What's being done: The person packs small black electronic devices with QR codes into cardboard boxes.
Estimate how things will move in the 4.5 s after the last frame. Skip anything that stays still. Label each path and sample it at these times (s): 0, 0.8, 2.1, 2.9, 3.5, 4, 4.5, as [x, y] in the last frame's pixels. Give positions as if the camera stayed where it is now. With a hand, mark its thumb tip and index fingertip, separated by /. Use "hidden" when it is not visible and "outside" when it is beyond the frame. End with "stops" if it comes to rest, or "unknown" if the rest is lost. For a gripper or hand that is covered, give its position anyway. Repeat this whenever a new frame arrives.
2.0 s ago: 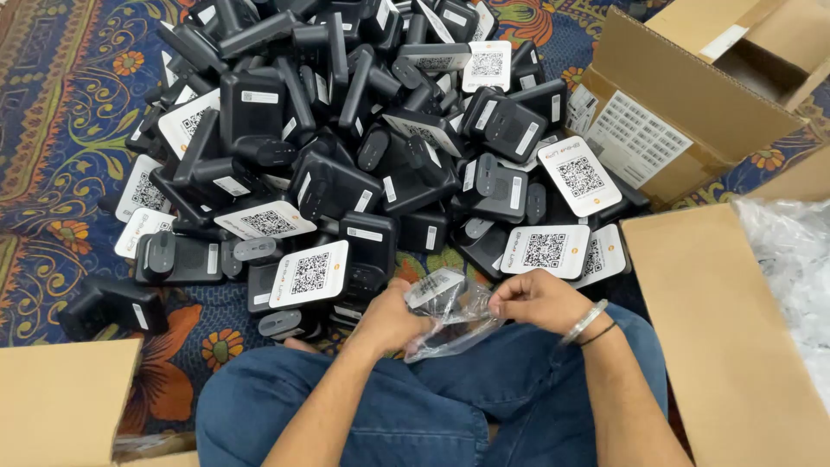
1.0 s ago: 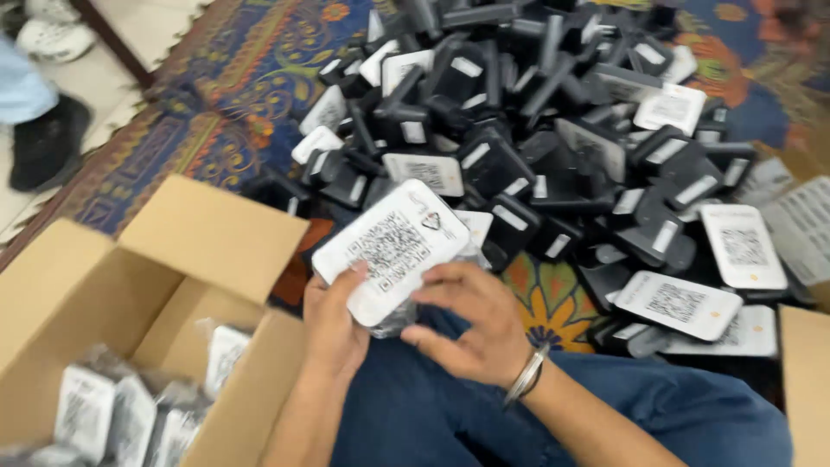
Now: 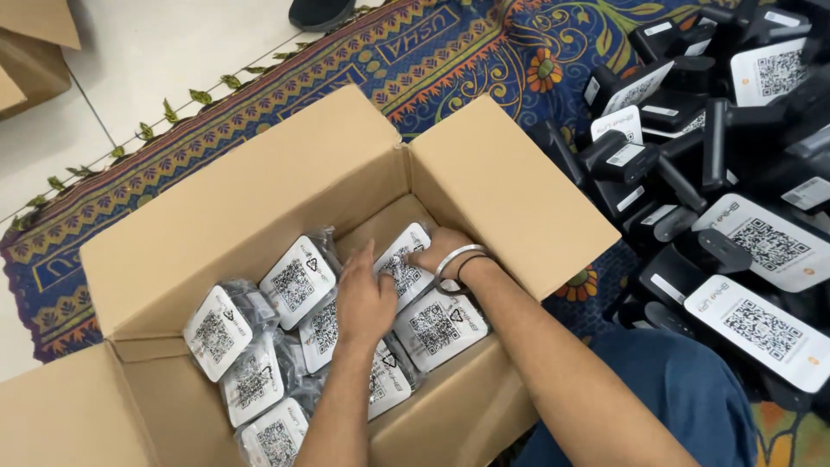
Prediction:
left hand: [384, 274]/[368, 240] outside outside outside outside outside outside
right hand: [406, 262]/[421, 233] outside outside outside outside outside outside

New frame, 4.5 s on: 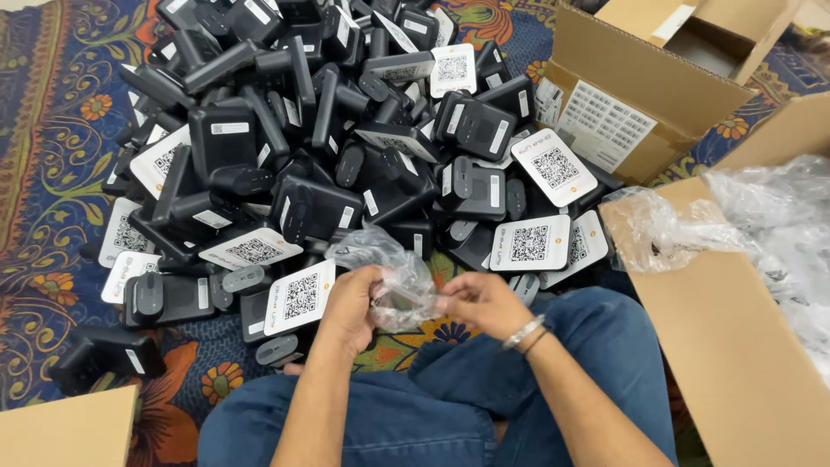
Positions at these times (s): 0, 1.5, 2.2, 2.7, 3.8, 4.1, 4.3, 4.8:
black device with white QR code face: [530, 244] [424, 310] [411, 270] [428, 271] [417, 336] [419, 312] [425, 320] [434, 332]
clear plastic bag: [386, 275] [337, 252] [391, 252] [427, 267] [422, 320] [422, 307] [434, 317] [439, 332]
left hand: [381, 269]/[393, 273] [377, 257]/[380, 266] [463, 295]/[463, 298] [497, 325]/[496, 319] [422, 311]/[424, 292] [373, 308]/[371, 302] [380, 331]/[375, 322] [421, 346]/[389, 308]
right hand: [443, 304]/[446, 300] [453, 317]/[440, 297] [452, 309]/[444, 287] [458, 309]/[443, 296] [443, 290]/[472, 241] [469, 281]/[469, 275] [481, 293]/[482, 288] [490, 277]/[487, 275]

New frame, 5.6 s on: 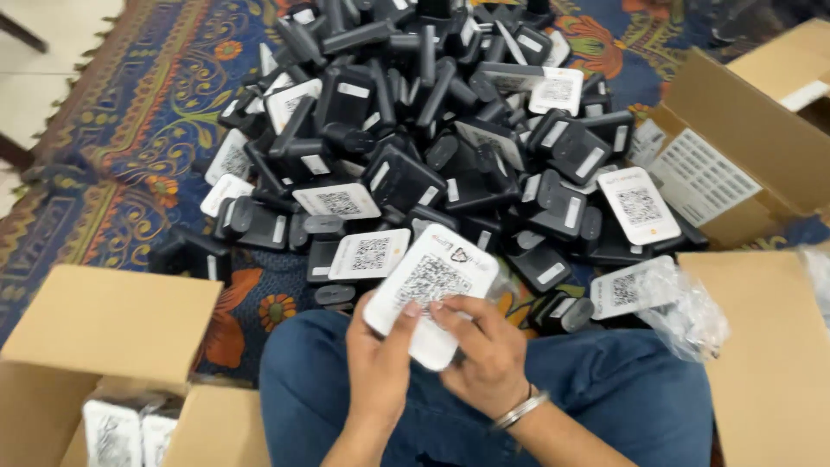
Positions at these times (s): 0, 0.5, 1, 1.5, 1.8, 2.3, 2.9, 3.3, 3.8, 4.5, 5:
black device with white QR code face: [432, 288] [83, 427] [6, 435] [52, 440] [41, 436] hidden hidden hidden hidden hidden hidden
clear plastic bag: [432, 288] [88, 427] [7, 427] [51, 436] [39, 434] hidden hidden hidden hidden hidden hidden
clear plastic bag: [683, 314] [683, 314] [683, 314] [683, 314] [683, 314] [683, 314] [601, 277] [576, 258] [477, 275] [488, 237] [474, 261]
left hand: [411, 306]/[406, 290] [38, 458]/[41, 422] outside [83, 451]/[26, 448] [101, 452]/[46, 446] [289, 256]/[279, 239] [561, 321]/[561, 272] [530, 253]/[531, 258] [443, 248]/[441, 252] [459, 245]/[456, 250] [440, 269]/[432, 267]
right hand: [432, 340]/[432, 307] [123, 395]/[117, 339] [31, 430]/[21, 370] [61, 430]/[89, 393] [42, 442]/[61, 400] [311, 241]/[313, 239] [573, 294]/[610, 273] [566, 284]/[576, 264] [512, 269]/[508, 262] [550, 266]/[535, 263] [497, 281]/[509, 271]

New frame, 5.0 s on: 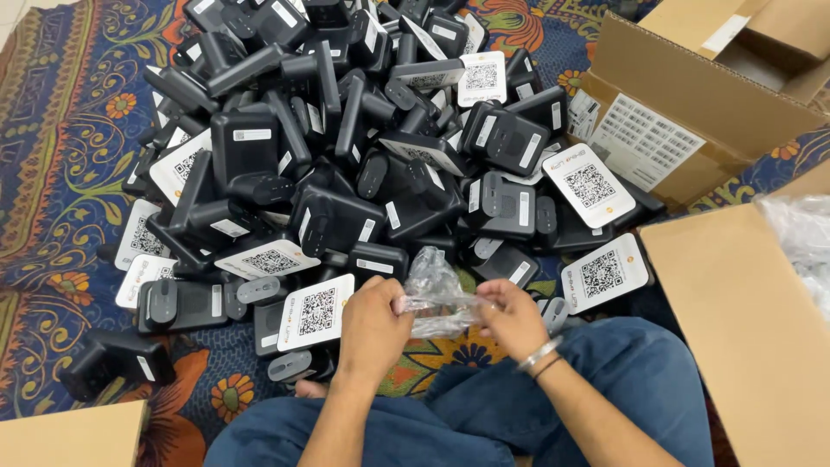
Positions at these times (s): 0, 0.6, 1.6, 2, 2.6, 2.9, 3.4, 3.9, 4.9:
black device with white QR code face: [551, 314] [536, 324] [516, 337] [473, 283] [455, 331] [462, 332] [437, 331] [465, 350] [469, 318]
clear plastic bag: [438, 296] [464, 342] [451, 405] [455, 381] [397, 365] [424, 316] [428, 347] [458, 361] [453, 347]
left hand: [404, 310]/[394, 313] [450, 311]/[429, 304] [475, 355]/[487, 300] [452, 293]/[451, 291] [408, 285]/[414, 300] [441, 310]/[445, 303] [509, 357]/[524, 346] [397, 352]/[389, 346] [452, 364]/[457, 342]
right hand: [470, 304]/[482, 285] [523, 309]/[563, 296] [537, 284]/[505, 292] [502, 304]/[490, 277] [487, 337]/[461, 316] [482, 327]/[470, 315] [494, 335]/[486, 311] [518, 323]/[520, 318] [483, 363]/[477, 330]

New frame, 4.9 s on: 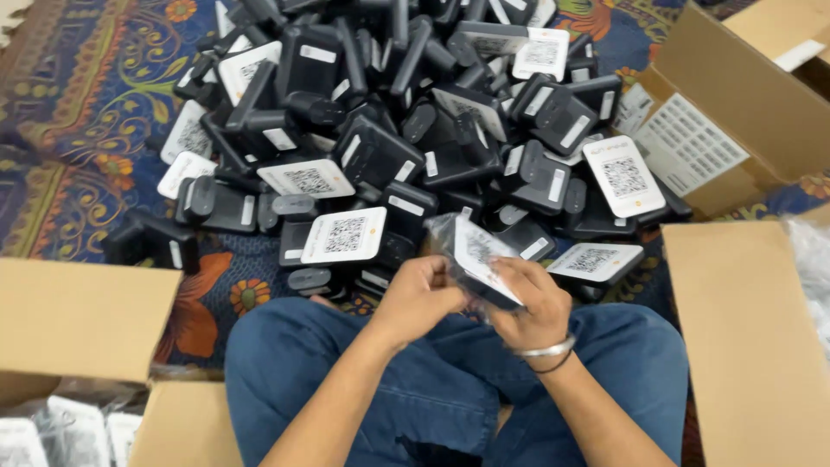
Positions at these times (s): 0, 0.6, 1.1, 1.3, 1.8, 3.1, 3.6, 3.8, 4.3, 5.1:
black device with white QR code face: [482, 262] [174, 388] outside outside outside hidden hidden hidden hidden hidden
clear plastic bag: [475, 262] [157, 386] outside outside outside hidden hidden hidden hidden hidden
clear plastic bag: hidden hidden hidden hidden hidden hidden hidden outside outside [447, 236]
left hand: [460, 295]/[467, 280] [157, 440]/[148, 385] outside outside outside [418, 197]/[417, 186] [813, 307]/[811, 281] outside outside [421, 201]/[420, 195]
right hand: [489, 299]/[491, 267] [170, 388]/[171, 331] outside outside outside [415, 201]/[418, 203] [829, 298]/outside outside outside [485, 218]/[493, 220]

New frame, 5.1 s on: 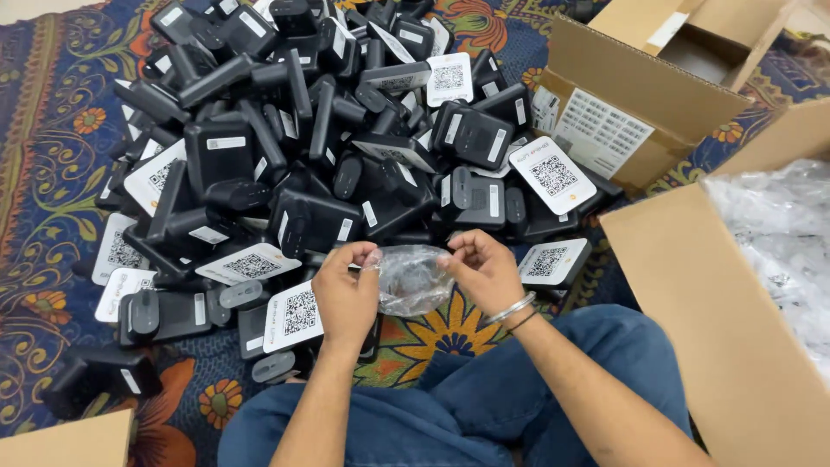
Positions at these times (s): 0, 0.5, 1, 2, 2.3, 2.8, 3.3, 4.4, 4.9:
black device with white QR code face: [551, 262] [542, 266] [514, 250] [419, 222] [388, 210] [412, 216] [401, 206] [351, 228] [359, 224]
clear plastic bag: [412, 279] [456, 277] [423, 275] [416, 217] [398, 208] [411, 213] [407, 205] [373, 253] [384, 253]
left hand: [377, 254]/[374, 248] [436, 247]/[432, 252] [396, 245]/[393, 253] [456, 261]/[456, 250] [445, 231]/[441, 222] [484, 266]/[480, 256] [479, 262]/[448, 247] [361, 257]/[371, 249] [346, 248]/[369, 246]
right hand: [445, 250]/[453, 249] [545, 268]/[573, 255] [553, 278]/[521, 250] [450, 250]/[441, 237] [429, 249]/[423, 234] [455, 230]/[426, 236] [427, 239]/[418, 224] [410, 259]/[427, 248] [464, 265]/[456, 260]

